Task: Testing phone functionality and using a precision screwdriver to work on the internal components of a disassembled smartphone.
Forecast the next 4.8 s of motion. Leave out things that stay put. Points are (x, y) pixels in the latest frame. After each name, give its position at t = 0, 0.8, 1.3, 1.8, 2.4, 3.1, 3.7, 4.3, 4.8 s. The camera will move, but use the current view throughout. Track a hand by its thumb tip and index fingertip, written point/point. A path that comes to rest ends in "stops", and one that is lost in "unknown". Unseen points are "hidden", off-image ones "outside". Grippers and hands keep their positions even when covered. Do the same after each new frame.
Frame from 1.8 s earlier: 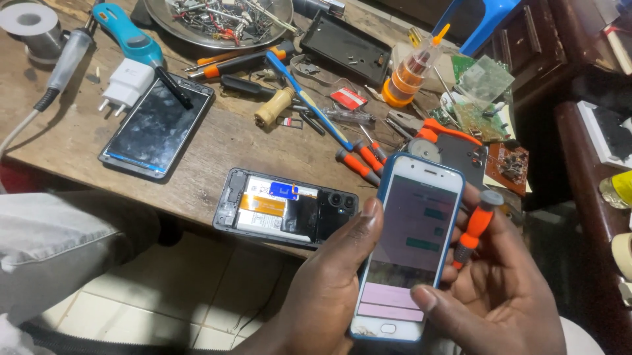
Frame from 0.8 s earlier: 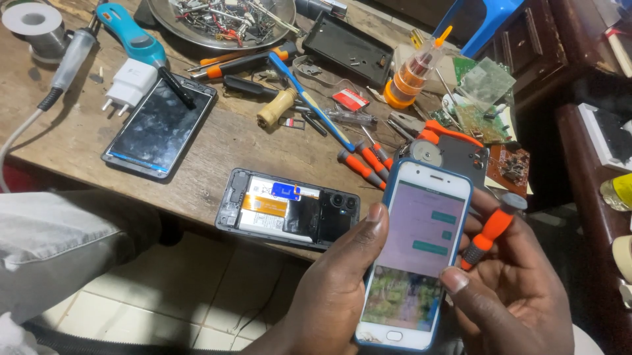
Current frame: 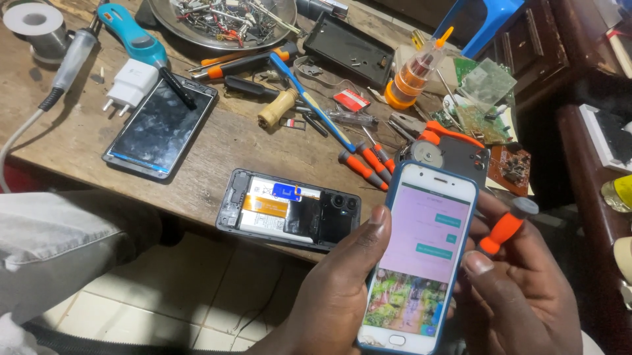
white smartphone in blue case: (419, 258) (419, 260) (420, 261) (422, 264) (282, 169) (341, 220) (392, 294) (414, 253) (412, 252)
orange and grey precision screwdriver: (495, 240) (495, 240) (495, 240) (497, 242) (487, 243) (452, 240) (488, 238) (461, 272) (444, 261)
left hand: (385, 206)/(446, 215) (384, 212)/(443, 213) (380, 210)/(426, 216) (384, 214)/(427, 214) (201, 142)/(296, 128) (283, 182)/(341, 181) (365, 242)/(394, 250) (444, 252)/(414, 230) (444, 293)/(426, 258)
right hand: (469, 256)/(475, 194) (467, 254)/(474, 195) (467, 253)/(476, 196) (468, 253)/(480, 200) (475, 235)/(445, 226) (437, 233)/(412, 232) (471, 234)/(446, 258) (427, 287)/(448, 291) (399, 283)/(445, 290)

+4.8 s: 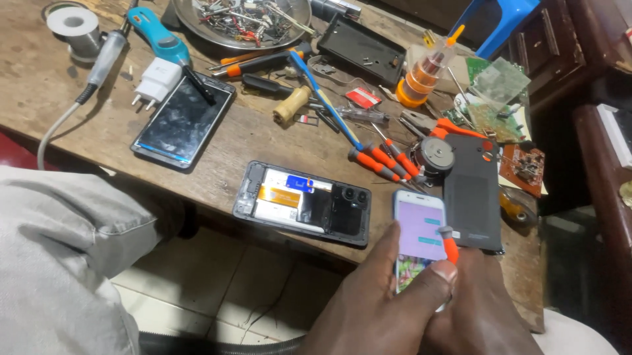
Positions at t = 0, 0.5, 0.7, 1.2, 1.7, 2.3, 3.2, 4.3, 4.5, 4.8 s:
orange and grey precision screwdriver: (451, 252) (506, 201) (533, 174) (448, 158) (482, 165) (488, 227) (493, 230) (534, 207) (515, 196) (506, 184)
left hand: (448, 275)/(432, 245) (286, 196)/(273, 177) (300, 211)/(308, 181) (344, 244)/(329, 196) (333, 220)/(342, 192) (369, 264)/(375, 218) (378, 280)/(382, 230) (344, 244)/(361, 192) (343, 241)/(357, 194) (339, 241)/(352, 201)
right hand: (407, 273)/(452, 281) (616, 223)/(609, 244) (541, 139)/(548, 156) (428, 160)/(460, 117) (469, 160)/(488, 124) (447, 242)/(465, 238) (449, 245)/(468, 238) (525, 167)/(502, 196) (546, 156)/(499, 187) (545, 157)/(500, 179)

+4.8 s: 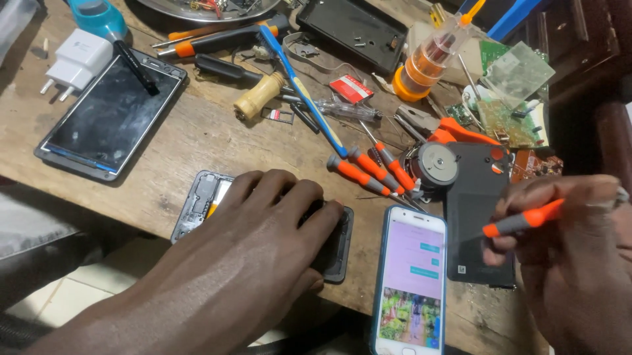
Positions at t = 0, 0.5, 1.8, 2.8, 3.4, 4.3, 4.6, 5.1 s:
orange and grey precision screwdriver: (533, 217) (516, 206) (402, 224) (371, 239) (558, 203) (456, 250) (453, 253) (456, 268)
left hand: (311, 278)/(328, 229) (317, 282)/(323, 219) (318, 272)/(316, 211) (306, 246)/(314, 219) (323, 276)/(324, 212) (366, 235)/(375, 236) (372, 235)/(381, 243) (406, 282)/(418, 273)
right hand: (597, 188)/(524, 207) (484, 208)/(527, 180) (377, 225)/(396, 209) (336, 248)/(365, 234) (520, 181)/(508, 172) (397, 234)/(394, 243) (391, 240)/(392, 245) (406, 273)/(412, 258)

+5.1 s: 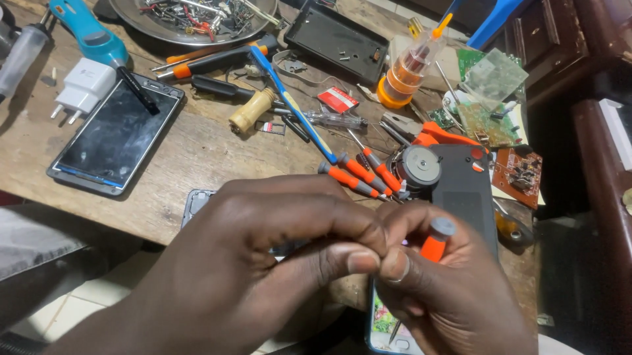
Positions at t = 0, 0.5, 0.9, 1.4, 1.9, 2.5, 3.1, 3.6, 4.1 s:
orange and grey precision screwdriver: (431, 252) (418, 282) (386, 276) (375, 266) (380, 262) (381, 258) stops
left hand: (376, 258)/(390, 252) (351, 254)/(349, 286) (304, 258)/(296, 213) (253, 228)/(280, 213) (262, 228)/(277, 218) stops
right hand: (387, 259)/(394, 247) (350, 258)/(353, 260) (345, 265)/(351, 273) (338, 261)/(339, 264) (342, 261)/(341, 267) (338, 263)/(339, 265) (332, 262)/(336, 264) (340, 256)/(344, 268) (345, 254)/(348, 268)

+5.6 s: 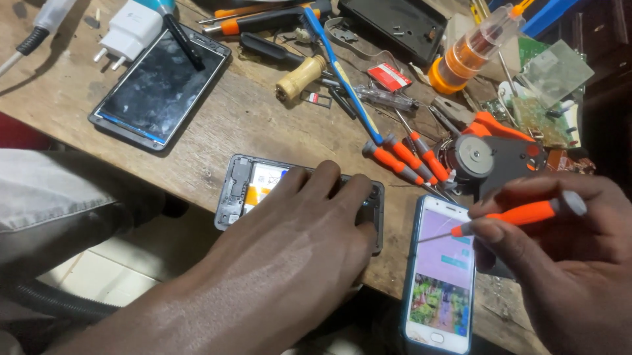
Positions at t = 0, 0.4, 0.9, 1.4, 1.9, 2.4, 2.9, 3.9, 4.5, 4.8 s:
orange and grey precision screwdriver: (509, 218) (465, 224) (458, 223) (455, 223) (457, 220) (458, 228) (456, 241) (445, 234) (447, 238) (438, 237)
left hand: (337, 255)/(340, 251) (346, 257)/(342, 257) (333, 273)/(343, 264) (334, 273)/(347, 262) (334, 275)/(355, 256) (336, 281)/(363, 251) (326, 281)/(357, 255) (321, 303)/(351, 256) (339, 276)/(342, 263) (334, 282)/(341, 265)
right hand: (486, 222)/(518, 194) (439, 224)/(465, 205) (430, 225)/(456, 206) (425, 226)/(454, 206) (427, 223)/(455, 206) (428, 230)/(454, 209) (426, 234)/(443, 225) (398, 240)/(436, 209) (404, 241)/(439, 233) (382, 239)/(432, 237)

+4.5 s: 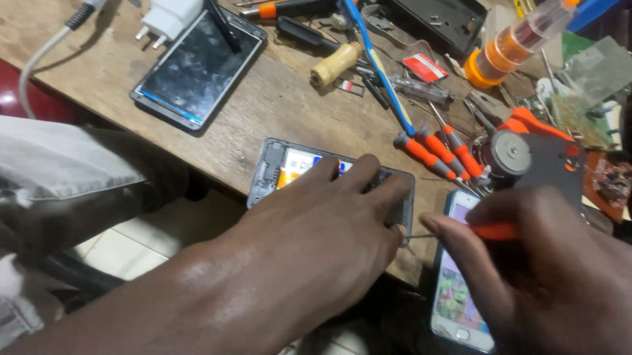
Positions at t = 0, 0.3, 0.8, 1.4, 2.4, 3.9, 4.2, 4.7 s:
orange and grey precision screwdriver: (488, 232) (478, 230) (485, 242) (488, 236) (479, 223) (592, 259) (562, 289) (575, 284)
left hand: (368, 265)/(370, 253) (363, 271)/(369, 255) (378, 262)/(370, 259) (389, 260)/(373, 255) (403, 244)/(382, 241) (346, 202)/(367, 195) (345, 207)/(367, 189) (347, 211)/(365, 196)
right hand: (441, 233)/(479, 227) (418, 230)/(470, 231) (431, 227)/(468, 242) (432, 227)/(477, 237) (435, 226)/(475, 224) (532, 246)/(531, 249) (481, 324)/(527, 285) (491, 297)/(536, 284)

